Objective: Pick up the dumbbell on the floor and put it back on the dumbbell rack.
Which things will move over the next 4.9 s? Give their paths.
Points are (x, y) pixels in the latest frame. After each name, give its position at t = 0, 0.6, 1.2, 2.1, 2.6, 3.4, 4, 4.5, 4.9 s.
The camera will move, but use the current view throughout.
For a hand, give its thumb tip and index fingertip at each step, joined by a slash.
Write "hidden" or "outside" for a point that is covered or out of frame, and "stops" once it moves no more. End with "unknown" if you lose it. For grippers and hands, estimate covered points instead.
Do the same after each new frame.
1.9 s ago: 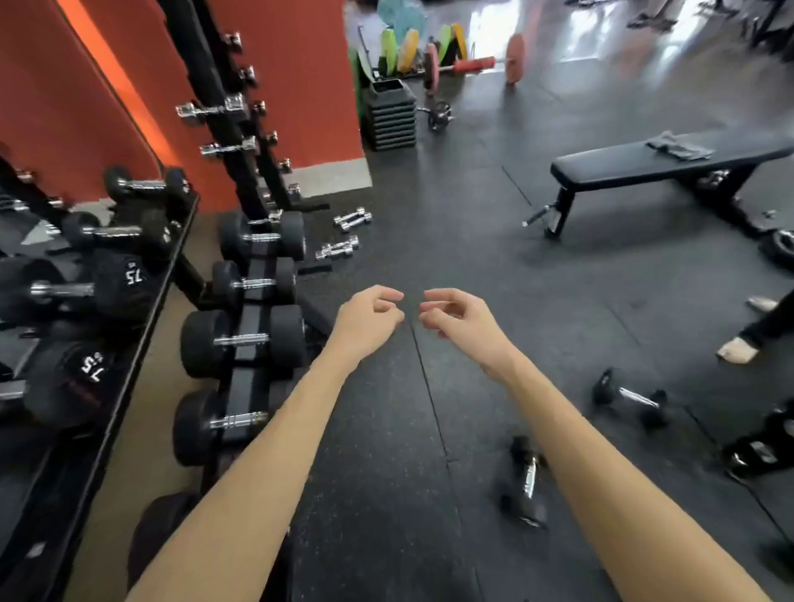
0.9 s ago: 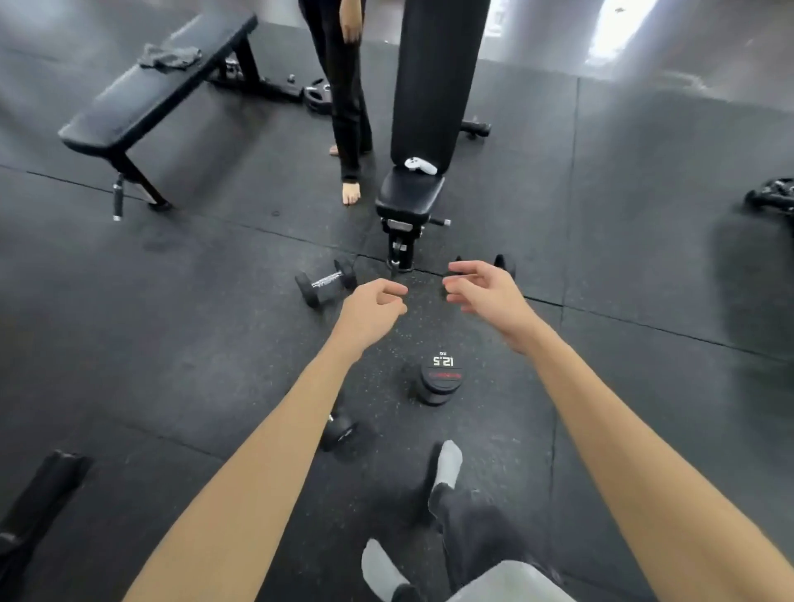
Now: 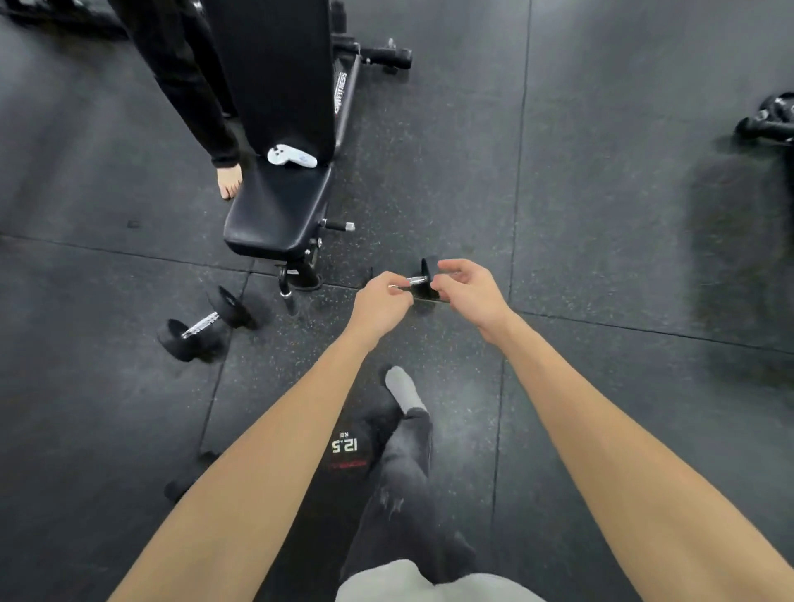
black 10 kg dumbbell: (411, 282) (411, 282) (407, 279) (353, 261) (179, 595) hidden hidden hidden hidden
left hand: (410, 298)/(413, 284) (395, 260)/(381, 255) (392, 280)/(375, 276) (340, 288)/(290, 294) outside unknown
right hand: (431, 283)/(434, 266) (420, 248)/(434, 246) (423, 276)/(433, 272) (379, 242)/(384, 226) (204, 509)/(199, 451) unknown

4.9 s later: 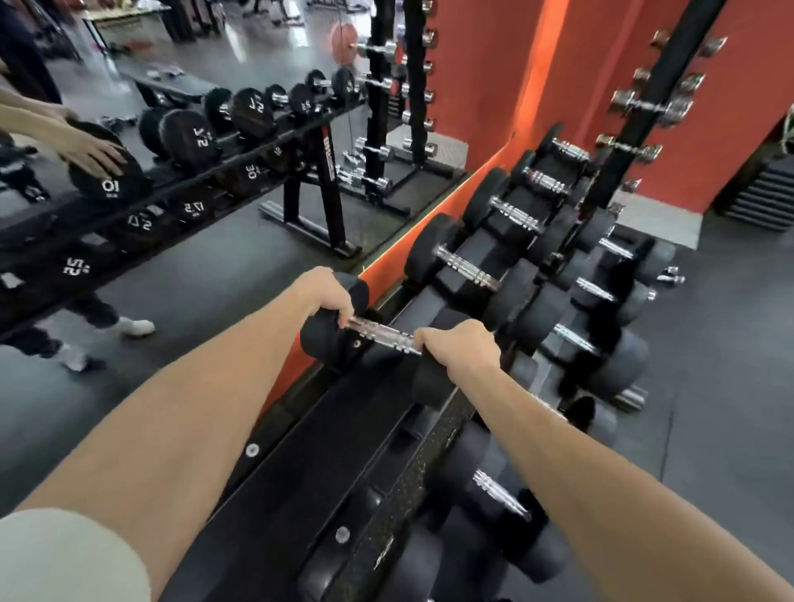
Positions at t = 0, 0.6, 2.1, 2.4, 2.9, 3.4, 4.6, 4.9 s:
left hand: (347, 326)/(323, 283) (344, 335)/(336, 288) outside unknown
right hand: (414, 340)/(431, 349) (416, 364)/(436, 377) outside unknown

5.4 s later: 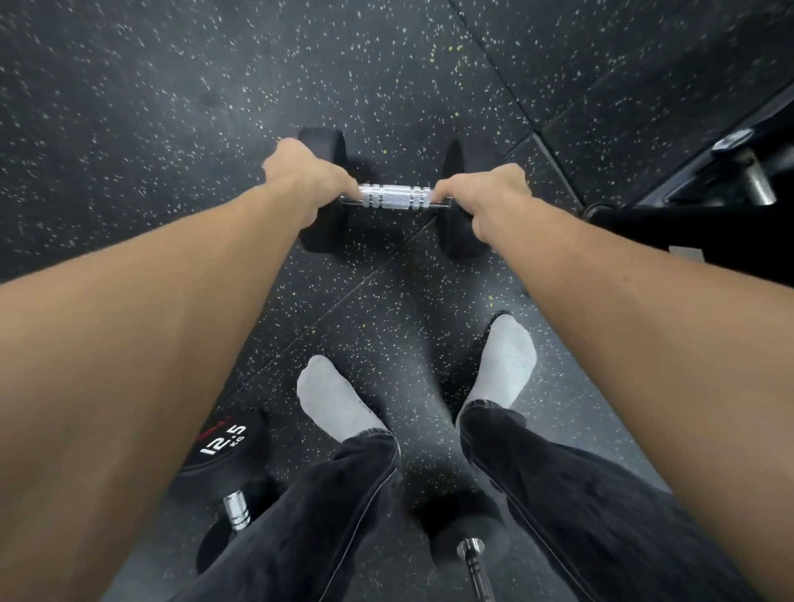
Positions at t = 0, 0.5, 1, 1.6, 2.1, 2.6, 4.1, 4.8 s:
black 10 kg dumbbell: (395, 196) (391, 213) (213, 172) hidden hidden hidden hidden hidden
left hand: (367, 185)/(312, 165) (343, 228)/(283, 184) (89, 242)/outside unknown
right hand: (424, 190)/(483, 185) (445, 230)/(479, 170) (342, 172)/outside unknown

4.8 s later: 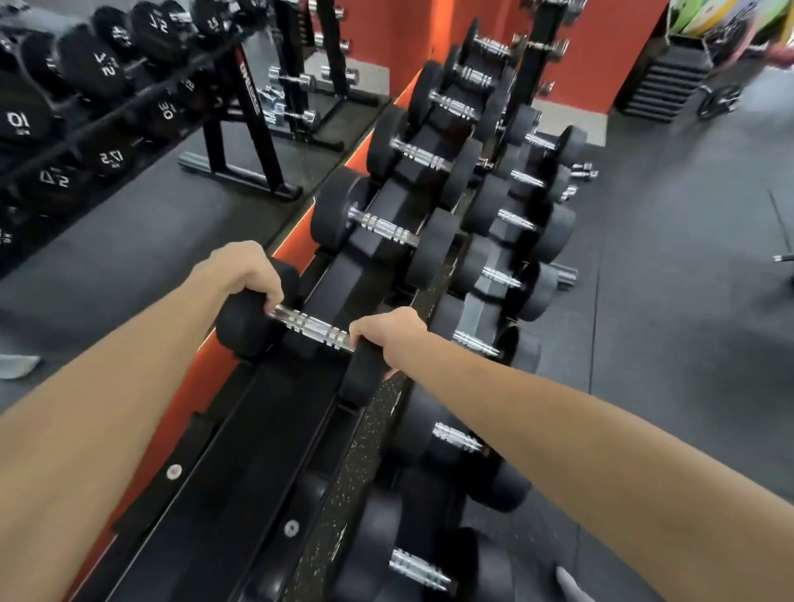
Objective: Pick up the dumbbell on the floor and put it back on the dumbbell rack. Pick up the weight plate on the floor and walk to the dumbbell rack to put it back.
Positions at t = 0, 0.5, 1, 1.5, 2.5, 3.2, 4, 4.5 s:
left hand: (276, 319)/(262, 277) (271, 296)/(255, 269) (593, 303)/(575, 296) outside outside outside outside outside
right hand: (349, 346)/(366, 343) (358, 335)/(375, 337) (638, 335)/(615, 329) outside outside outside outside outside

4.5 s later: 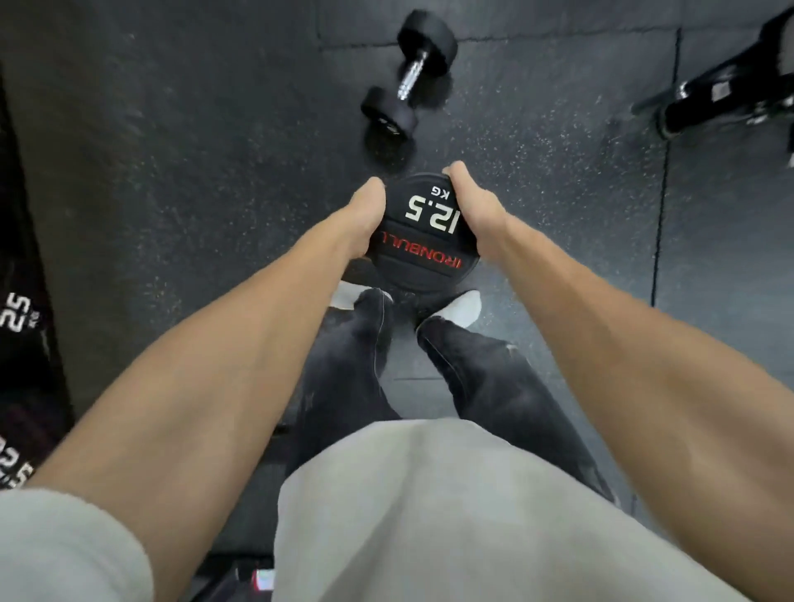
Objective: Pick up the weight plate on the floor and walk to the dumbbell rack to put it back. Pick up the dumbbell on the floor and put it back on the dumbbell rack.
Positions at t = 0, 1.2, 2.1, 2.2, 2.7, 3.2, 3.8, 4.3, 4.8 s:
black 12.5 kg dumbbell: (423, 233) outside outside outside outside outside outside outside outside

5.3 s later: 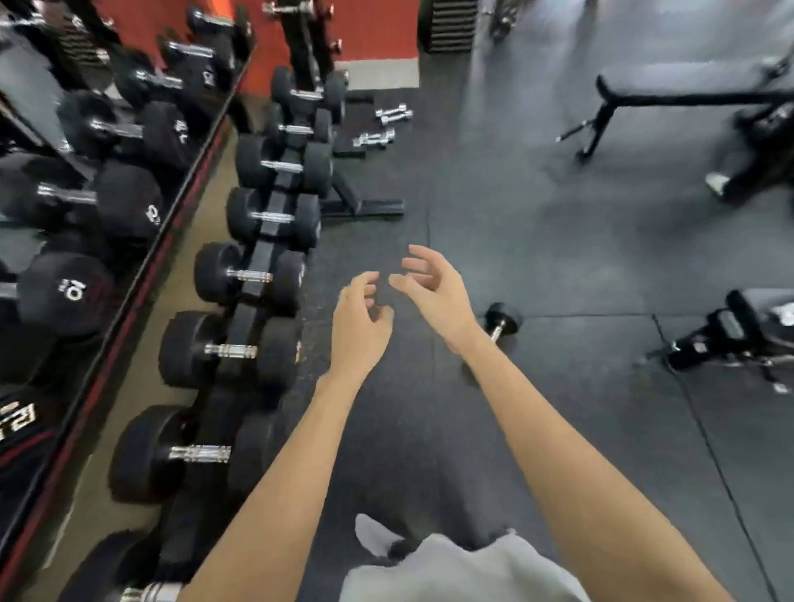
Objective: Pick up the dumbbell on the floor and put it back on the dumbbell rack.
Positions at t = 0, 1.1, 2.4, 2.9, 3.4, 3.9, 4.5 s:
black 12.5 kg dumbbell: (495, 333) (495, 333) (502, 335) (504, 370) (495, 379) (493, 381) (495, 365)
left hand: (386, 309)/(377, 275) (508, 314)/(510, 303) (482, 359)/(489, 343) (492, 365)/(490, 365) (497, 365)/(494, 375) (500, 364)/(490, 378) (495, 343)/(493, 358)
right hand: (391, 280)/(406, 252) (522, 304)/(526, 297) (502, 365)/(507, 355) (507, 370)/(508, 368) (496, 372)/(500, 372) (496, 364)/(491, 379) (491, 344)/(491, 361)

